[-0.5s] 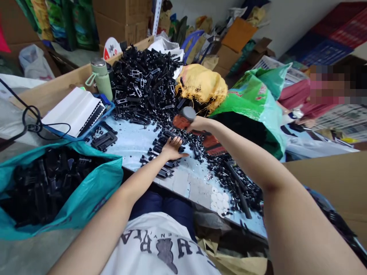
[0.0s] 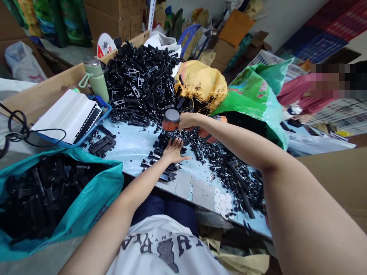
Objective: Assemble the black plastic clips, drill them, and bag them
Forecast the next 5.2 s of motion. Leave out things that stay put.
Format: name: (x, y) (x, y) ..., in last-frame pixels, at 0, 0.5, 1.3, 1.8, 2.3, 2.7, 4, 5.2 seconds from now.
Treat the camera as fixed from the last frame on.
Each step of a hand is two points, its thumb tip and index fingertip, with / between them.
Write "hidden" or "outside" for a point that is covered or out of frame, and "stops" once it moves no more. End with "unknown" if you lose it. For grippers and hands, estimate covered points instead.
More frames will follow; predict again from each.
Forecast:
orange cordless drill: (192, 126) (189, 132) (180, 151) (172, 159) (198, 147) (216, 138) (218, 163) (283, 218)
left hand: (190, 158)/(183, 142) (189, 161)/(180, 145) (183, 174)/(177, 156) (183, 173)/(178, 157) (180, 149)/(178, 139) (178, 146)/(178, 137) (172, 182)/(173, 163) (173, 180)/(169, 176)
right hand: (179, 133)/(182, 131) (175, 139)/(176, 135) (169, 161)/(168, 155) (160, 167)/(158, 160) unknown

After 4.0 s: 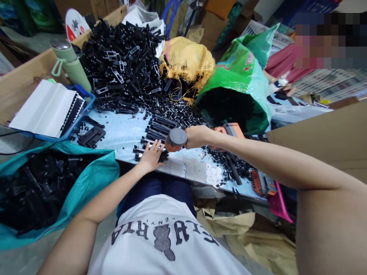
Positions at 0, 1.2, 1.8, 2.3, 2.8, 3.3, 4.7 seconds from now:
orange cordless drill: (204, 137) (252, 174) (257, 171) (264, 171) stops
bunch of assembled black clips: (156, 139) (156, 139) (156, 139) (156, 139) (157, 141) (156, 150) (39, 195)
teal woven bag: (52, 191) (52, 191) (52, 191) (52, 191) (52, 191) (52, 191) (59, 198)
left hand: (165, 164)/(164, 146) (165, 162)/(162, 158) (143, 156)/(140, 150) (141, 154)/(138, 151) (153, 161)/(154, 164) (148, 149)/(150, 150) (95, 178)/(99, 180)
right hand: (186, 147)/(185, 143) (245, 163)/(245, 158) (259, 159)/(268, 161) (178, 131)/(179, 125) (166, 127)/(163, 121) (159, 141)/(157, 135) (99, 214)/(101, 206)

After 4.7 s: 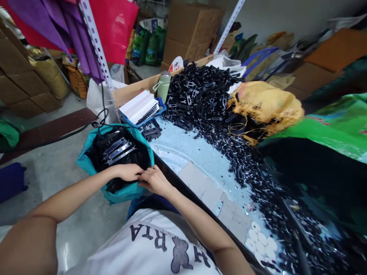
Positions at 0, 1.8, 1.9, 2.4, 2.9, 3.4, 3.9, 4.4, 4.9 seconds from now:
black clip channel body: hidden hidden hidden hidden hidden hidden hidden (259, 146) (233, 199)
right hand: (138, 185)/(141, 181) (215, 197)/(216, 195) (215, 198)/(216, 195) (231, 188)/(230, 184) (247, 156)/(246, 153) (246, 118)/(252, 121) (244, 139)/(247, 134) (258, 155)/(258, 151) (238, 203)/(236, 199)

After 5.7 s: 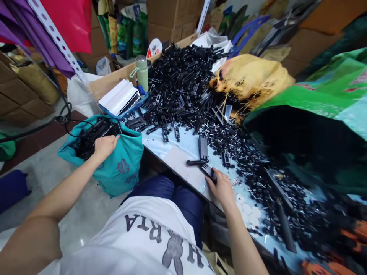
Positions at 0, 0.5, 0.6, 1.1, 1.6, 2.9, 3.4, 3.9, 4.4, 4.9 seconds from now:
teal woven bag: (104, 153) (111, 151) stops
black clip channel body: (208, 173) (209, 171) (211, 171) (220, 172) (216, 166) (203, 173) (203, 172) (201, 173) (207, 173) (207, 173)
black slotted clip link: (195, 163) (195, 163) (195, 163) (198, 160) (205, 162) (187, 165) (186, 162) (185, 163) (196, 174) (196, 174)
black clip lever arm: hidden hidden hidden hidden hidden (215, 189) (216, 187) (217, 185) (224, 191) (224, 191)
left hand: (118, 138)/(113, 143) (137, 147)/(131, 142) (160, 152)/(156, 145) (202, 162)/(202, 158) (208, 164)/(213, 158) (208, 183)/(211, 174) (206, 188)/(209, 171) (207, 186)/(206, 174) (226, 154)/(226, 156) (195, 155)/(193, 157)
right hand: (208, 176)/(213, 168) (209, 175)/(213, 167) (210, 175)/(212, 167) (218, 177)/(219, 168) (214, 174)/(215, 161) (211, 192)/(214, 191) (215, 189)/(219, 188) (218, 186)/(220, 185) (236, 180)/(234, 177) (228, 175)/(225, 173)

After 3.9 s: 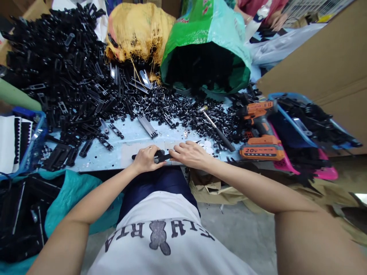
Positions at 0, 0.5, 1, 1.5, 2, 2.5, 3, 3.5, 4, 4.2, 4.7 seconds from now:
black clip channel body: (155, 156) (159, 151) (159, 151) (160, 151) (158, 151) (161, 152) (160, 150) (152, 150) (152, 149) (153, 150) (165, 150)
black slotted clip link: (139, 157) (153, 160) (153, 160) (153, 160) (153, 160) hidden hidden hidden hidden hidden hidden
black clip lever arm: (171, 157) (177, 157) (177, 157) (177, 157) (177, 157) (181, 155) (180, 152) (186, 149) (186, 149) (186, 149) (180, 153)
left hand: (166, 163)/(160, 152) (164, 122)/(166, 123) (140, 145)/(141, 147) (146, 146)/(148, 146) (144, 146)/(146, 145) (173, 162)/(170, 151) (170, 157)/(167, 147) (154, 158)/(151, 162) (153, 158)/(149, 162) (154, 158)/(149, 161) (164, 153)/(157, 152)
right hand: (172, 157)/(174, 153) (182, 138)/(180, 135) (174, 141)/(171, 140) (173, 148)/(171, 147) (174, 155)/(169, 148) (175, 159)/(172, 147) (174, 155)/(168, 147) (154, 158)/(147, 148) (145, 154)/(140, 149) (146, 135)/(143, 136) (180, 159)/(190, 154)

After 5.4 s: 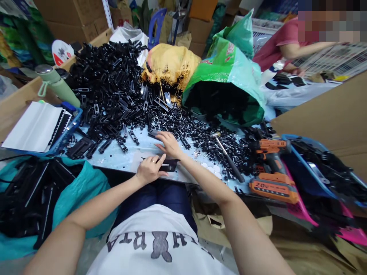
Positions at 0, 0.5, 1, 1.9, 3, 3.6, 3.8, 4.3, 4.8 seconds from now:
black clip channel body: (163, 163) (153, 137) stops
black clip channel body: hidden (174, 133) (162, 164) (169, 151) (166, 162) (165, 165) (165, 164) (164, 166) (171, 163)
black slotted clip link: hidden hidden (125, 130) (160, 151) (158, 174) (150, 163) (149, 163) (148, 163) (162, 169)
black clip lever arm: hidden hidden hidden hidden (222, 120) (181, 174) (179, 175) (179, 172) (189, 172)
left hand: (169, 177)/(166, 158) (145, 128)/(135, 129) (137, 133)/(130, 133) (162, 153)/(164, 146) (164, 165)/(168, 159) (174, 175)/(173, 164) (174, 182)/(172, 163) (174, 177)/(171, 166) (178, 138)/(178, 138)
right hand: (158, 146)/(155, 142) (171, 135)/(170, 130) (160, 169)/(158, 155) (168, 155)/(165, 145) (217, 126)/(221, 120) (184, 178)/(187, 175) (183, 178)/(185, 174) (183, 175)/(187, 172) (195, 164)/(196, 163)

